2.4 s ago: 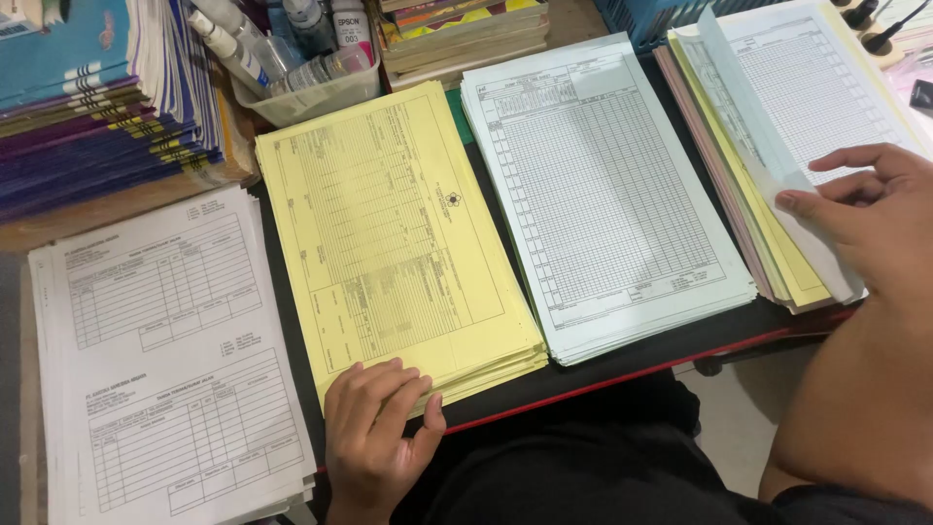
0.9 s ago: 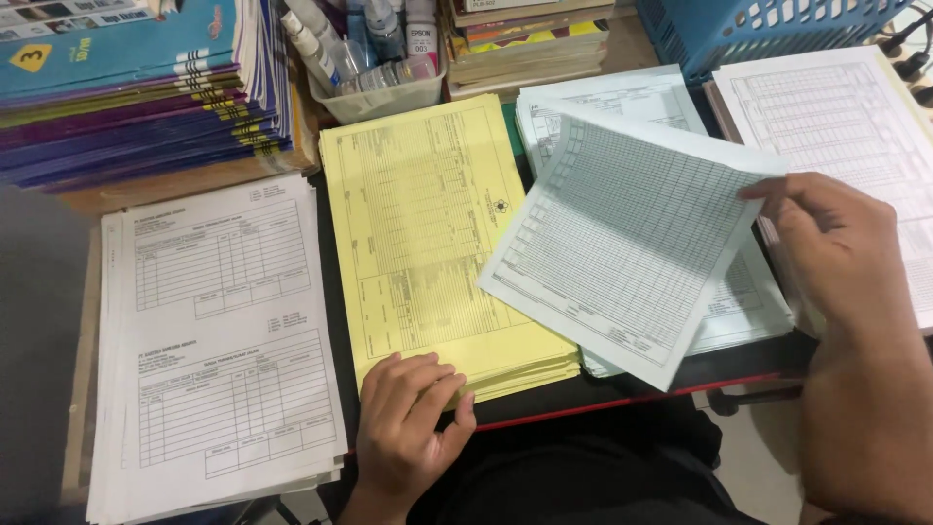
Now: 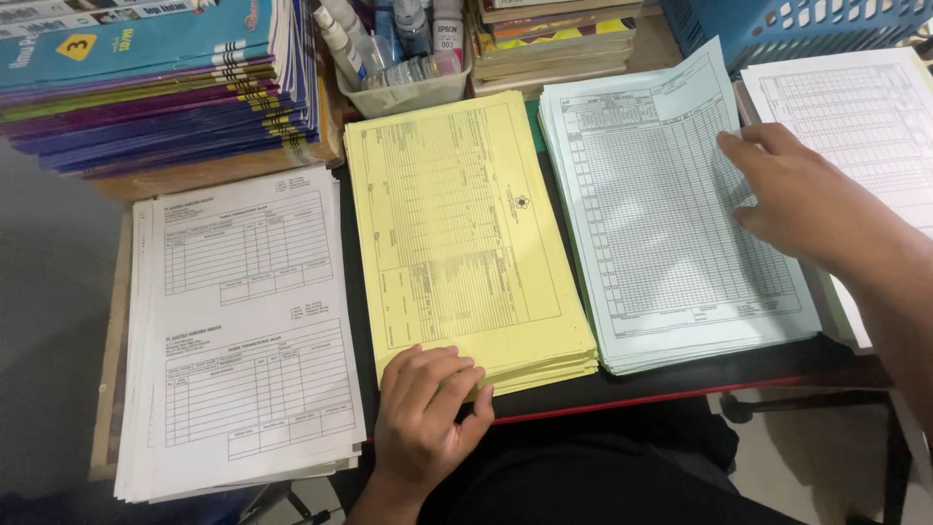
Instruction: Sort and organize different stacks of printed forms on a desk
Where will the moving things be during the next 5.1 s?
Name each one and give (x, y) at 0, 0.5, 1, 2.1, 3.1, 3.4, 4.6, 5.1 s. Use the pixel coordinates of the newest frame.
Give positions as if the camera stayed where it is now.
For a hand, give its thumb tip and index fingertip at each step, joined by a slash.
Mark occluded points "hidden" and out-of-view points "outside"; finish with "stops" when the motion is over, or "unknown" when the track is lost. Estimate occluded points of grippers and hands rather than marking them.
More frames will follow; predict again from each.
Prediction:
white table form: (860, 168) (860, 168) (860, 168) (821, 203) (235, 392) (209, 349) (236, 333) (240, 318)
left hand: (488, 382)/(480, 377) (487, 381)/(479, 376) (489, 383)/(481, 375) (487, 379)/(481, 378) (234, 451)/(228, 460) (197, 435)/(209, 424) (306, 469)/(243, 399) (343, 409)/(317, 396)
right hand: (741, 219)/(722, 131) (666, 275)/(668, 198) (676, 287)/(679, 223) (792, 279)/(764, 261) (633, 308)/(633, 323) (627, 317)/(628, 321) (619, 312)/(607, 323) (619, 314)/(610, 323)

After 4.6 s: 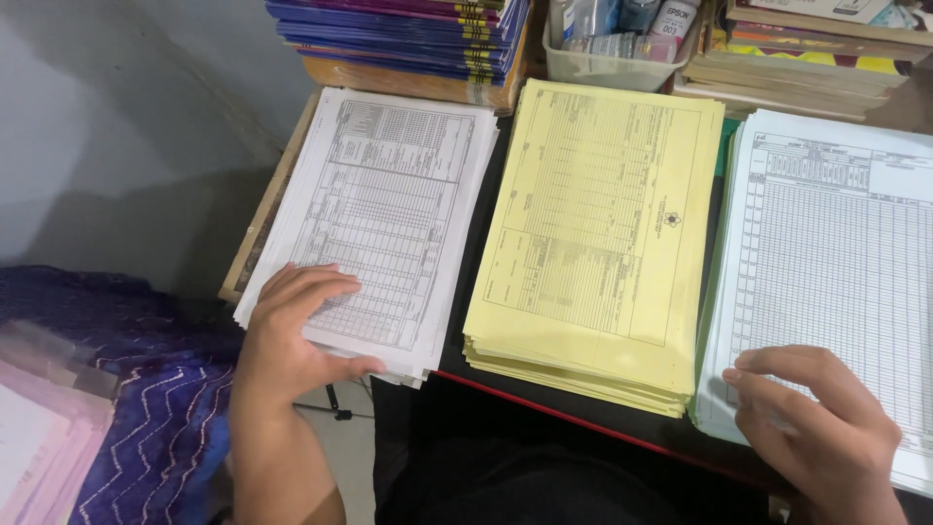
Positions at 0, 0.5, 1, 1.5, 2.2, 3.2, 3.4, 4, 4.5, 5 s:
left hand: (385, 372)/(357, 288) (440, 337)/(423, 316) (557, 384)/(535, 354) (524, 378)/(515, 343) (586, 377)/(579, 337) (562, 346)/(559, 322) stops
right hand: (749, 375)/(730, 380) (751, 377)/(735, 382) (797, 396)/(778, 395) (777, 399)/(762, 397) (791, 444)/(793, 429) outside outside outside outside outside

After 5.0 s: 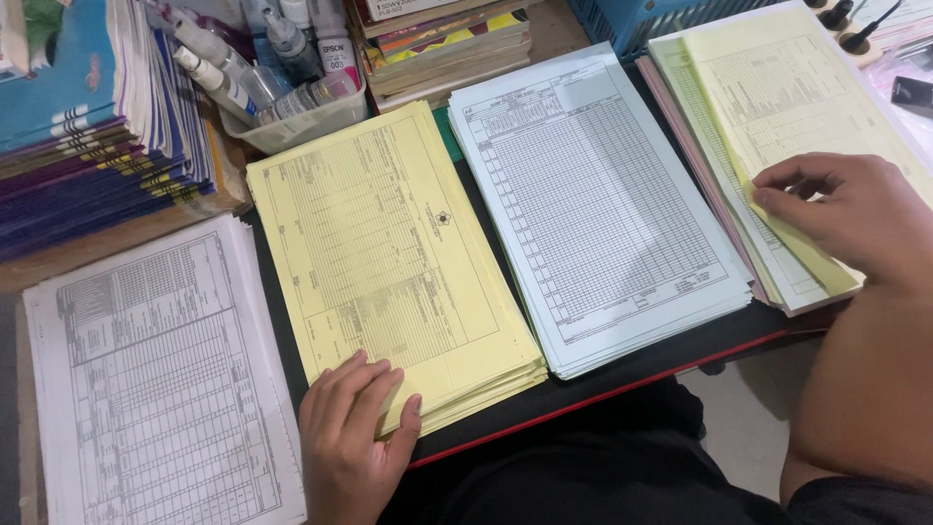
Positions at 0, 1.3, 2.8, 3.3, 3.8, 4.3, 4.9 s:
yellow form with logo: (802, 139) (528, 315) (383, 276) (385, 271) (387, 269) stops
light blue grid form: hidden (597, 194) (597, 194) (597, 194) (597, 194) (597, 194) (761, 145)
left hand: (413, 396)/(399, 377) outside/(470, 451) (370, 405)/(388, 408) (382, 403)/(392, 392) (363, 401)/(390, 391) (442, 417)/(405, 394) (423, 400)/(406, 402)
right hand: (761, 192)/(756, 194) (601, 239)/(604, 243) (579, 254)/(577, 254) (581, 256)/(576, 257) (581, 258)/(579, 256) (584, 249)/(581, 253) (716, 196)/(740, 164)

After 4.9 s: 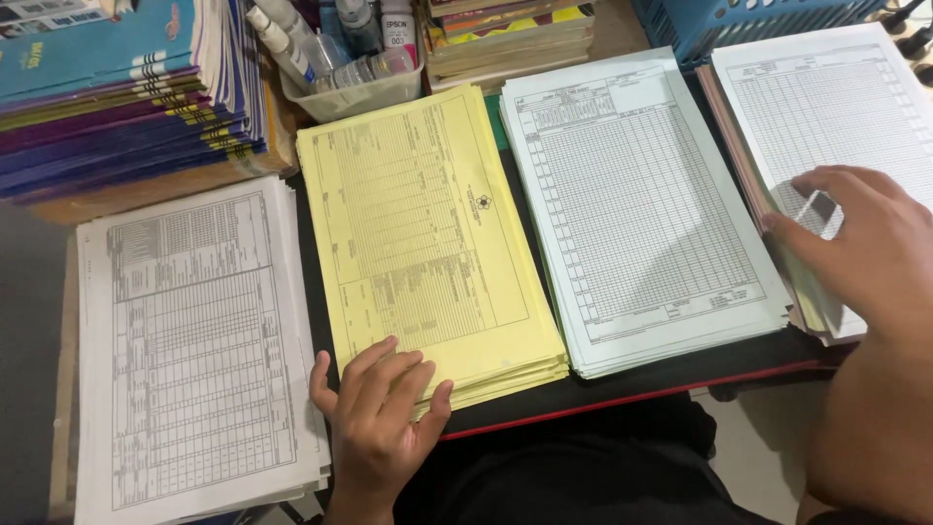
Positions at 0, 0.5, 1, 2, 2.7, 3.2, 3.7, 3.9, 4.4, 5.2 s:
light blue grid form: (838, 160) (868, 165) (659, 191) (654, 227) (649, 206) (637, 211) stops
white four-panel form: hidden (818, 153) (818, 153) (818, 153) (818, 153) (818, 153) (818, 153) (818, 153) (885, 167) (882, 166)
right hand: (769, 214)/(797, 185) (827, 191)/(830, 193) (720, 243)/(721, 261) (740, 214)/(730, 162) (699, 211)/(701, 129) (640, 292)/(616, 210) (786, 215)/(796, 187) (786, 225)/(807, 184) (791, 226)/(792, 204) (824, 213)/(825, 202)

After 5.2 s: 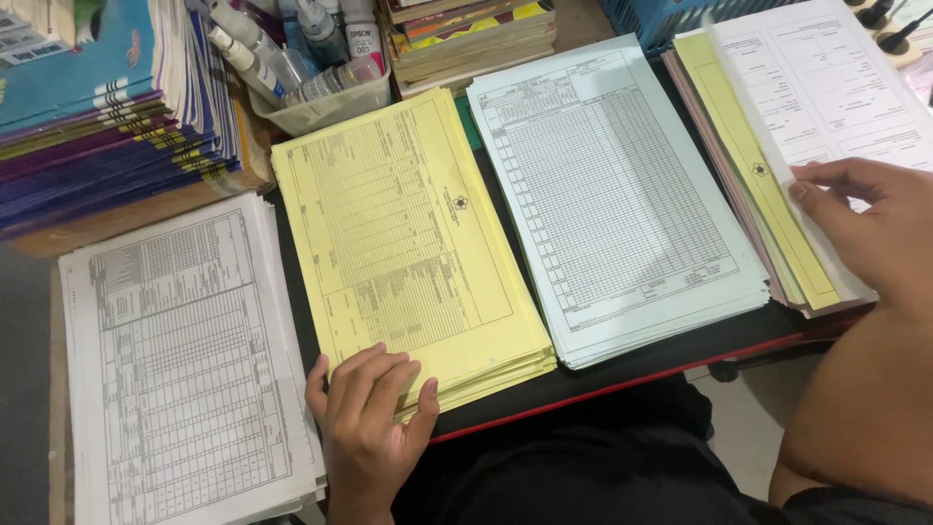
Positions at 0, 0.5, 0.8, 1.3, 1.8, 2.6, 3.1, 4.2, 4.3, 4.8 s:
white four-panel form: (831, 131) (656, 175) (584, 225) (483, 334) (202, 383) (189, 367) stops
left hand: (429, 379)/(417, 374) (419, 377)/(409, 384) (408, 385)/(390, 376) (400, 517)/(409, 430) (124, 514)/(154, 493) outside/(150, 471) (203, 508)/(184, 456) (402, 389)/(333, 358) (405, 387)/(334, 356) (450, 393)/(413, 355)
right hand: (795, 184)/(796, 173) (714, 247)/(680, 243) (693, 234)/(644, 247) (624, 259)/(615, 288) (561, 313)/(552, 315) (564, 315)/(552, 324) (564, 315)/(556, 317) (533, 342)/(521, 310) (532, 341)/(522, 310) (752, 203)/(790, 160)

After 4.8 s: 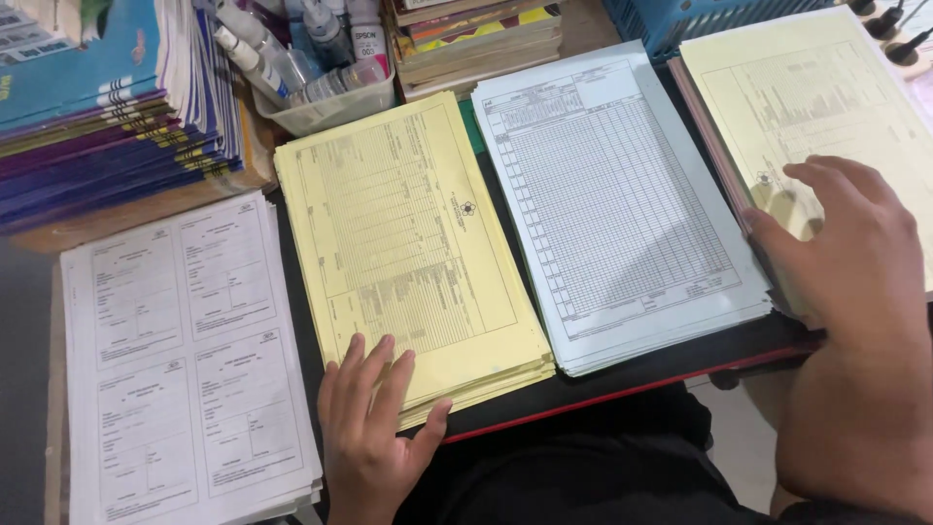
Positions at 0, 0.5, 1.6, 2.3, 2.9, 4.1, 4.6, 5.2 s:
yellow form with logo: (809, 131) (809, 138) (806, 142) (806, 142) (806, 144) (821, 163) stops
left hand: (448, 401)/(411, 362) (453, 434)/(415, 358) stops
right hand: (752, 216)/(792, 174) (777, 199)/(781, 190) (759, 223)/(750, 191) (766, 224)/(752, 193) (770, 223)/(755, 193) (816, 326)/(807, 280) (845, 303)/(832, 283) (862, 289)/(858, 263)

